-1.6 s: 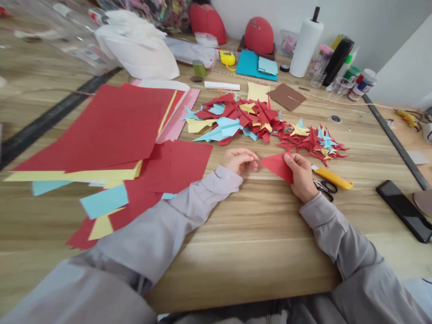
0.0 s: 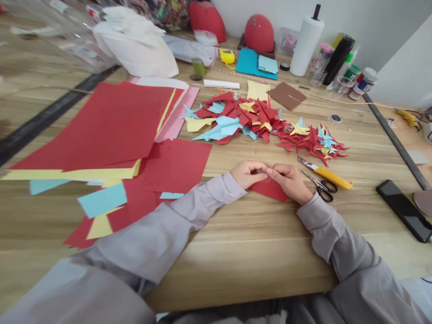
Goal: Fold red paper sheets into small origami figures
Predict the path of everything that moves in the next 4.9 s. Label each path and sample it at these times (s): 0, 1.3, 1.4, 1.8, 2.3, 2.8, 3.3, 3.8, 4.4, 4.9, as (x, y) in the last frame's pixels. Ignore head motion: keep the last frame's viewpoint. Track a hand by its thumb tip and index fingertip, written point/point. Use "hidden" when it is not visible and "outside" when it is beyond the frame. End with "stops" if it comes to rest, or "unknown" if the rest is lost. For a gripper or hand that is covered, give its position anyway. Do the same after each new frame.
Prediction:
small folded red paper: (270, 187) (270, 189) (270, 189) (271, 186) (271, 187) (269, 181) (271, 180) (273, 178) (263, 188) (261, 189)
left hand: (270, 176)/(270, 177) (271, 179)/(264, 183) (271, 180)/(265, 184) (271, 175)/(267, 180) (273, 179)/(266, 180) (274, 175)/(266, 176) (272, 172)/(264, 177) (272, 166)/(256, 176) (275, 176)/(269, 177) (276, 175)/(265, 182)
right hand: (266, 170)/(279, 183) (267, 172)/(275, 184) (268, 173)/(276, 184) (272, 165)/(276, 179) (268, 168)/(274, 181) (265, 173)/(268, 183) (269, 170)/(272, 179) (274, 164)/(272, 172) (261, 184)/(278, 189) (258, 185)/(264, 188)

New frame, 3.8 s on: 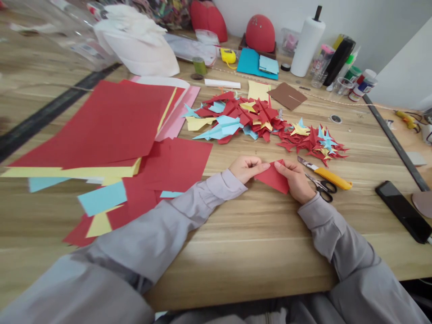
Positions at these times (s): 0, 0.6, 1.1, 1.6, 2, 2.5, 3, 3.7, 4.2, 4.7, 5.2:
small folded red paper: (273, 177) (264, 187) (261, 188) (262, 186) (260, 183) (260, 187) (264, 180) (265, 180) (265, 182) (267, 178) (264, 178)
left hand: (273, 165)/(256, 175) (275, 176)/(269, 176) (276, 175)/(265, 182) (272, 171)/(265, 176) (271, 167)/(266, 172) (273, 173)/(262, 176) (272, 164)/(263, 168) (272, 168)/(268, 165) (271, 174)/(269, 163) (272, 170)/(267, 162) (271, 166)/(266, 163)
right hand: (275, 164)/(272, 172) (261, 183)/(278, 189) (258, 184)/(264, 188) (264, 174)/(281, 184) (264, 176)/(277, 185) (262, 179)/(275, 188) (270, 166)/(277, 181) (273, 165)/(279, 182) (273, 165)/(280, 183) (279, 160)/(281, 180) (268, 171)/(271, 178)

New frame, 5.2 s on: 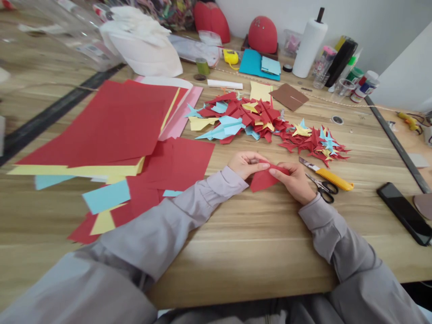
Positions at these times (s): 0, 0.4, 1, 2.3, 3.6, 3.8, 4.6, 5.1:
right hand: (270, 172)/(272, 179) (272, 168)/(273, 176) (275, 165)/(273, 173) (275, 165)/(273, 168) (272, 169)/(273, 172) stops

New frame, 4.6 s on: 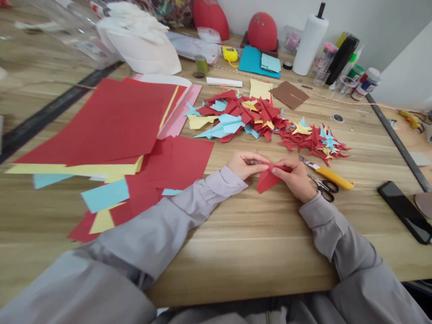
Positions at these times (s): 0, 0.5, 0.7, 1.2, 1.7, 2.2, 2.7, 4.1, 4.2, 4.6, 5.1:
small folded red paper: (268, 178) (270, 178) (270, 178) (270, 180) (270, 180) (271, 176) (269, 177) (266, 178) (267, 178) (267, 177) (272, 170)
left hand: (271, 168)/(269, 163) (272, 171)/(270, 164) (272, 172)/(270, 165) (272, 172)/(269, 167) (272, 174)/(272, 166) (271, 168)/(270, 163) (271, 165)/(270, 162) (271, 164)/(269, 164) (270, 164)/(269, 164) (272, 162)/(271, 165) (280, 154)/(278, 157)
right hand: (270, 169)/(271, 171) (272, 168)/(272, 171) (271, 169)/(273, 172) (270, 169)/(274, 174) (271, 169)/(273, 174) (274, 166)/(273, 164) (270, 169)/(271, 164) (270, 168)/(269, 167) (270, 168)/(268, 167) (271, 167)/(270, 168) (280, 164)/(278, 163)

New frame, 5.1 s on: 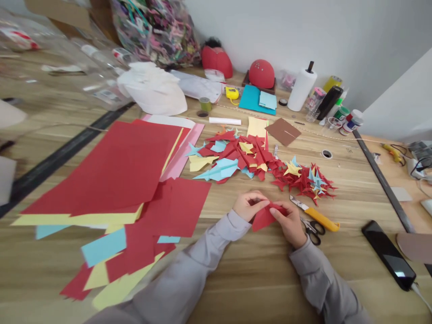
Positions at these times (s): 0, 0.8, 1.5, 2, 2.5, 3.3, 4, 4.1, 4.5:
small folded red paper: (264, 217) (260, 208) (260, 209) (260, 209) (260, 208) (258, 207) (261, 209) (261, 212) (259, 214)
left hand: (271, 202)/(270, 204) (264, 195)/(263, 196) (264, 196)/(262, 197) (264, 196)/(263, 196) (263, 195)/(262, 196) (263, 194)/(261, 195) (265, 197)/(263, 199) (266, 198)/(265, 199) (263, 194)/(260, 202)
right hand: (271, 210)/(270, 207) (263, 202)/(264, 200) (262, 201)/(264, 197) (263, 200)/(265, 196) (263, 199)/(264, 197) (263, 201)/(264, 197) (265, 199)/(265, 200) (263, 200)/(263, 201) (261, 202)/(261, 203)

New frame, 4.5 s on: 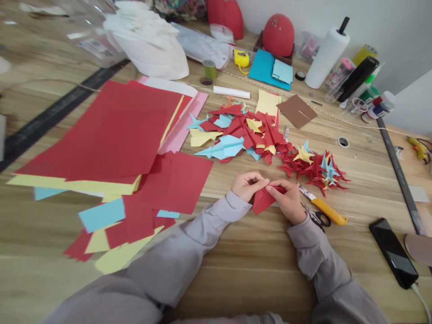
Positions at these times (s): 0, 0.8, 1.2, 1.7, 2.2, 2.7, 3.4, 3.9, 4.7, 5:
small folded red paper: (263, 199) (264, 196) (263, 196) (263, 195) (263, 197) (262, 197) (273, 197) (275, 198) (275, 172) (275, 173)
left hand: (270, 179)/(265, 187) (271, 179)/(263, 189) (269, 179)/(262, 188) (270, 177)/(264, 186) (267, 175)/(261, 187) (270, 179)/(261, 188) (275, 186)/(269, 190) (276, 188)/(269, 193) (269, 178)/(266, 180) (269, 179)/(267, 184)
right hand: (267, 187)/(266, 188) (268, 185)/(268, 185) (268, 186)/(267, 189) (269, 186)/(268, 187) (267, 189)/(267, 189) (264, 190)/(266, 192) (275, 182)/(275, 185) (281, 177)/(274, 187) (275, 182)/(276, 184) (273, 183)/(274, 182)

